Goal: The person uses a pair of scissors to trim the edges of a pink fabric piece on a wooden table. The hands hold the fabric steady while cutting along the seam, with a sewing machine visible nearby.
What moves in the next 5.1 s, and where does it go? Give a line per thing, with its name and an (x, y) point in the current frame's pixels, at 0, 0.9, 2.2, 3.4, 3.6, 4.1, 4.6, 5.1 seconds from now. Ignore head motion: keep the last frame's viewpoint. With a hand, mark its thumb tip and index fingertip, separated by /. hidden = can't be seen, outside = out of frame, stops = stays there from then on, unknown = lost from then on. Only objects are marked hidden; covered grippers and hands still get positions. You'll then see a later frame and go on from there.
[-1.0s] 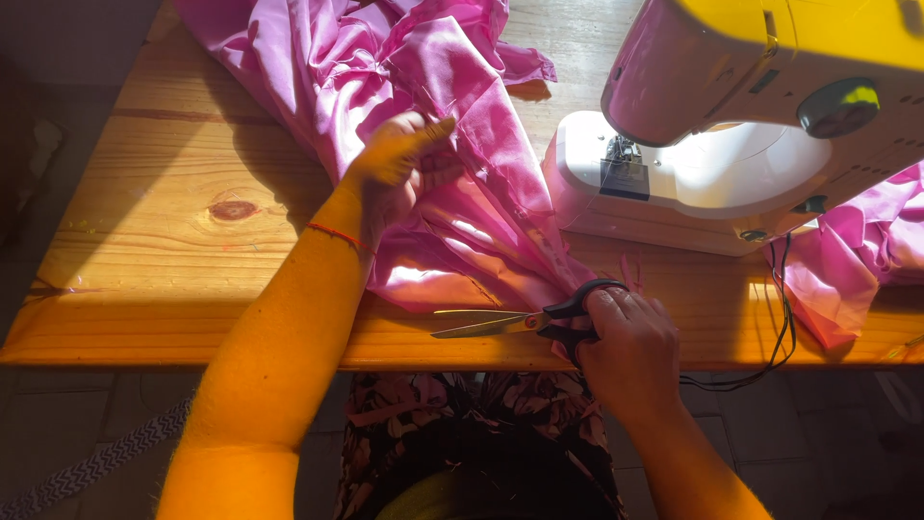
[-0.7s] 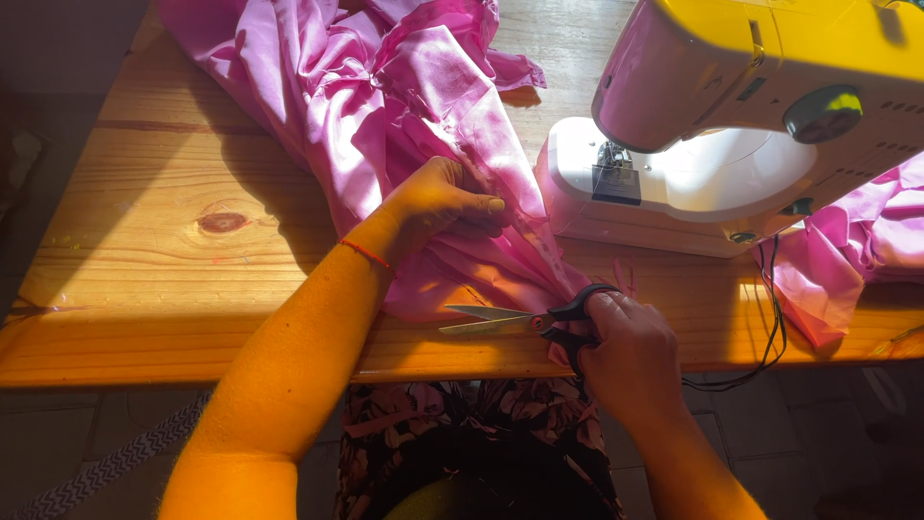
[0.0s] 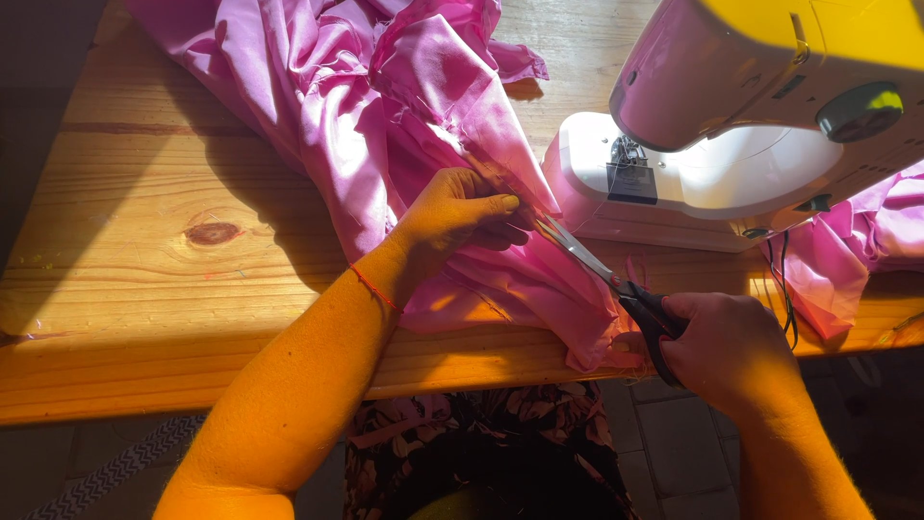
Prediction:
black-handled scissors: (614, 283) (597, 264) (571, 239) (565, 223) (561, 222) (557, 219) (564, 221) (569, 220)
large pink satin fabric: (404, 133) (402, 133) (379, 141) (375, 132) stops
left hand: (518, 201)/(532, 208) (527, 211)/(536, 214) (497, 211)/(525, 196) (488, 175)/(492, 167) (491, 172)/(496, 164) (489, 188)/(503, 173) (477, 149)/(487, 140) (475, 147)/(486, 141)
right hand: (615, 340)/(646, 327) (590, 316)/(638, 319) (565, 282)/(597, 283) (586, 269)/(607, 277) (563, 273)/(601, 283) (549, 270)/(589, 278) (555, 274)/(600, 279) (564, 269)/(610, 271)

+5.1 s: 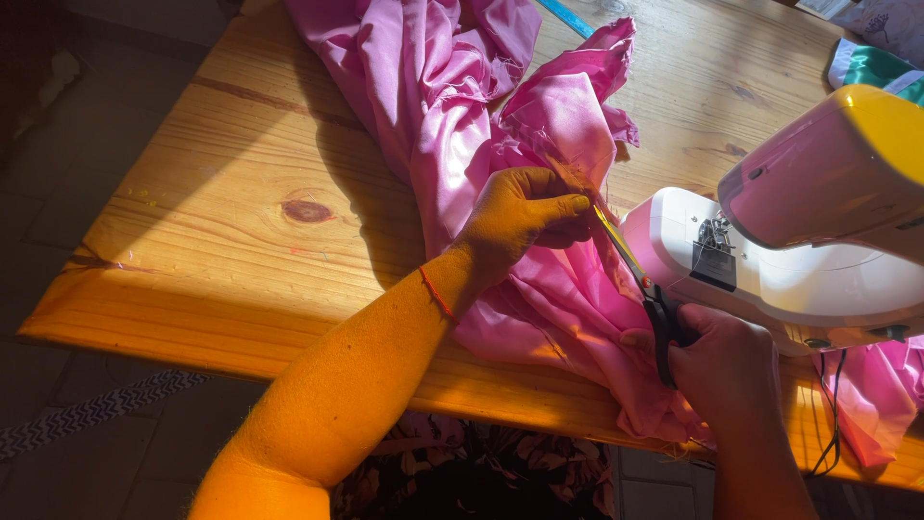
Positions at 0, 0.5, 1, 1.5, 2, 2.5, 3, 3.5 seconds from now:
left hand: (590, 199)/(599, 196) (596, 206)/(598, 201) (597, 212)/(602, 207) (601, 223)/(601, 215) (596, 231)/(604, 218) (588, 199)/(589, 205) (592, 208)/(598, 208) (595, 215)/(599, 214)
right hand: (630, 332)/(675, 345) (624, 333)/(673, 353) (615, 325)/(672, 350) (627, 324)/(666, 347) (625, 320)/(661, 344) (625, 332)/(670, 354) (663, 345)/(677, 347) (623, 324)/(660, 334)

